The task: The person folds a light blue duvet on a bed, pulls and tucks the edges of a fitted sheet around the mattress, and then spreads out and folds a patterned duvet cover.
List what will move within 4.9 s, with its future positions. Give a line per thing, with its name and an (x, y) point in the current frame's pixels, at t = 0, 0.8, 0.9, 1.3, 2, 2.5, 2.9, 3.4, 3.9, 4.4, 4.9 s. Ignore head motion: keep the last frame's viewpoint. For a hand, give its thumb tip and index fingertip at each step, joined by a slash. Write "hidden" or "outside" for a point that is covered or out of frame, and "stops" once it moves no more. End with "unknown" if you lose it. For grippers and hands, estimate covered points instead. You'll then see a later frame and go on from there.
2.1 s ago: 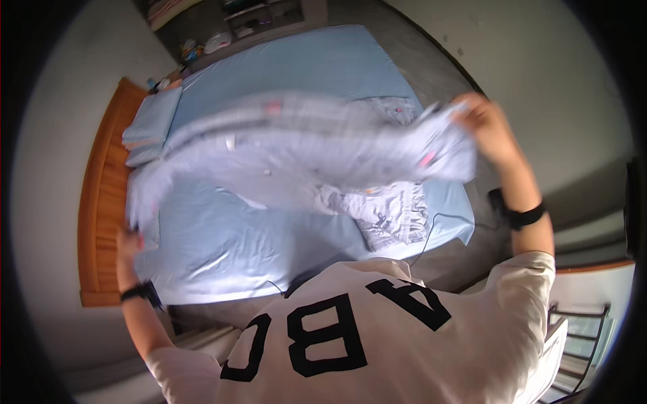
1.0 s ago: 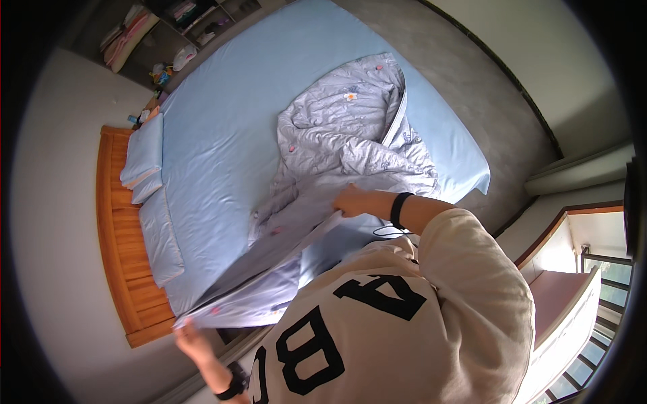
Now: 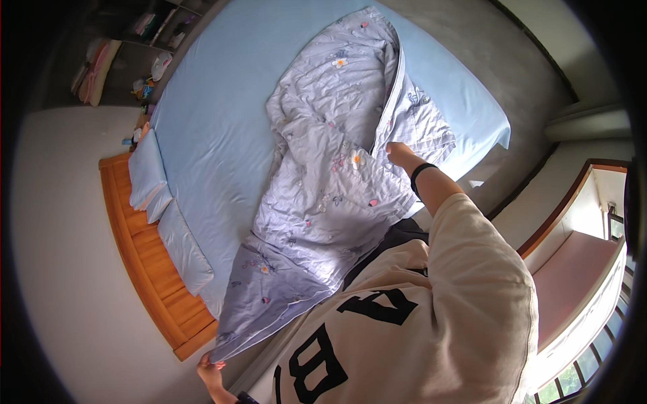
lavender patterned duvet cover: (323, 172) (322, 170) (321, 167) (286, 205) (248, 285) (261, 287) (263, 282) (266, 282) (269, 277) (268, 276) (269, 271)
left hand: (213, 357)/(214, 351) (253, 354)/(253, 346) (248, 351)/(245, 341) (230, 312)/(222, 304) (225, 283)/(221, 273) (233, 278)/(233, 269) (240, 273)/(237, 267) (241, 275)/(237, 265) (246, 269)/(243, 261) (252, 271)/(246, 259) (254, 268)/(247, 257)
right hand: (396, 154)/(392, 151) (387, 157)/(384, 155) (388, 151)/(389, 150) (360, 144)/(364, 138) (232, 273)/(228, 267) (232, 270)/(228, 268) (236, 268)/(236, 264) (241, 269)/(241, 267) (246, 269)/(243, 267) (249, 268)/(247, 268) (253, 261)/(248, 266)

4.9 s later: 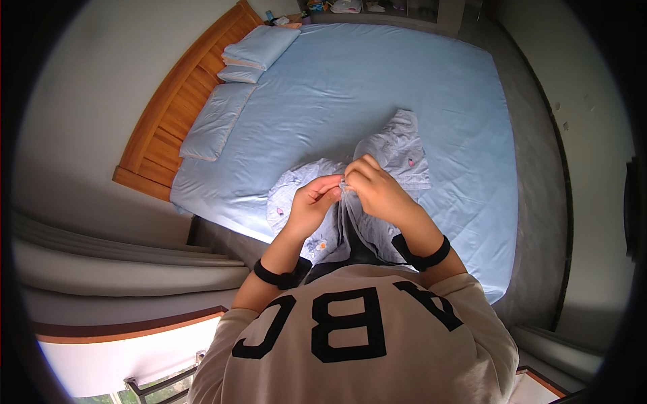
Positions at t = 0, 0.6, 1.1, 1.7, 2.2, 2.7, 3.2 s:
left hand: (337, 191)/(341, 179) (337, 186)/(340, 180) (335, 188)/(337, 181) (339, 193)/(342, 185) (337, 200)/(342, 192) stops
right hand: (357, 186)/(355, 185) (359, 185)/(358, 184) (355, 185)/(356, 183) (356, 189)/(355, 187) (351, 198)/(352, 195) (353, 197)/(355, 194) (347, 191)/(352, 189)

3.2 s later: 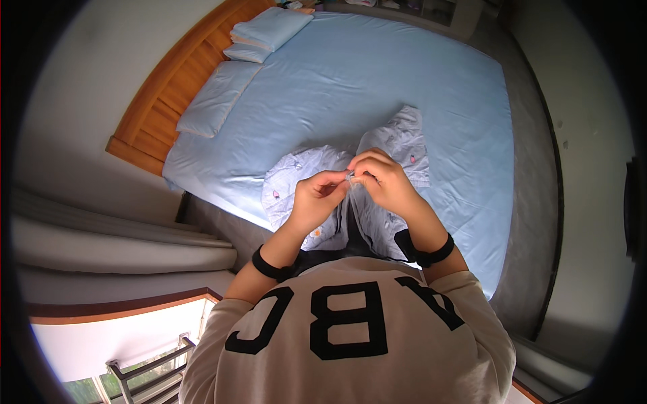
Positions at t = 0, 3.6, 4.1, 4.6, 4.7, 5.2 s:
lavender patterned duvet cover: (356, 198) (388, 134) (389, 148) (369, 120) (358, 120) (392, 146)
left hand: (346, 187)/(347, 176) (194, 164)/(190, 161) (182, 177)/(187, 172) (139, 145)/(140, 148) (134, 139)/(134, 142) (187, 188)/(192, 193)

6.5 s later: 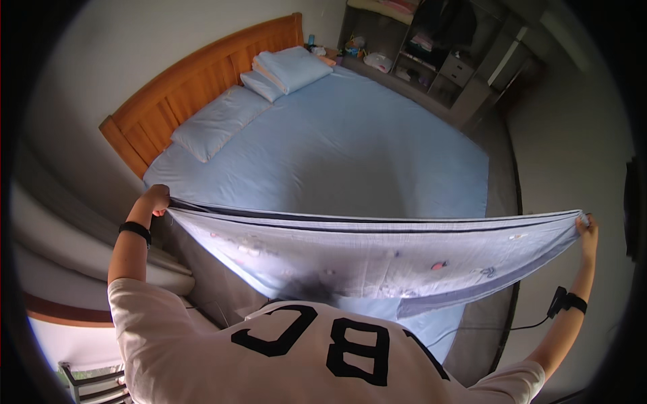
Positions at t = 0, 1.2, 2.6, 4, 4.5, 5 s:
lavender patterned duvet cover: (369, 258) (329, 213) (383, 48) (339, 206) (342, 214) (372, 211)
left hand: (164, 196)/(166, 200) (142, 182)/(142, 185) (172, 8)/(179, 12) (187, 220)/(183, 221) (182, 212)/(181, 217) (401, 203)/(403, 205)
right hand: (581, 217)/(582, 218) (526, 295)/(527, 285) (594, 193)/(594, 184) (426, 309)/(429, 309) (415, 326)/(420, 327) (410, 321)/(412, 321)

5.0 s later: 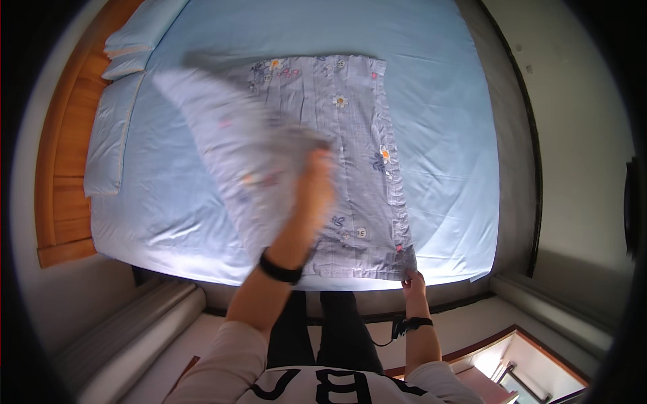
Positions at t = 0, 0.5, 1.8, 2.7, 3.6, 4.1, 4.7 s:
lavender patterned duvet cover: (298, 167) (329, 166) (332, 178) (331, 177) (328, 174) (327, 167) (327, 161)
left hand: (320, 164)/(328, 161) (394, 264)/(397, 258) (407, 271)/(408, 267) (398, 268)/(401, 261) (275, 270)/(279, 261) (258, 271)/(252, 259) (244, 263)/(236, 247)
right hand: (409, 271)/(412, 268) (406, 269)/(413, 268) (418, 263)/(416, 263) (410, 261)/(407, 262) (413, 267)/(413, 269) (400, 260)/(404, 257) (405, 255)/(404, 250)

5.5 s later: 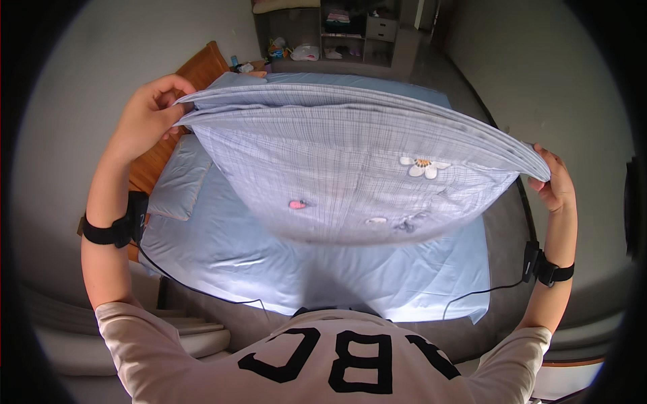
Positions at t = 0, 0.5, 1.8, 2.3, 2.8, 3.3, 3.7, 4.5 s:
lavender patterned duvet cover: (359, 167) (342, 232) (330, 272) (341, 237) (330, 238) (326, 241) (327, 242) (325, 298)
left hand: (186, 106)/(193, 97) (197, 113)/(196, 110) (263, 328)/(264, 323) (283, 223)/(275, 217) (285, 250)/(277, 252) (278, 257)/(266, 265) (283, 265)/(281, 272) (285, 293)/(273, 289)
right hand: (539, 146)/(536, 153) (478, 126)/(474, 133) (397, 321)/(397, 324) (406, 228)/(416, 225) (384, 263)/(385, 263) (383, 260)/(384, 264) (383, 265)/(381, 266) (382, 320)/(383, 317)

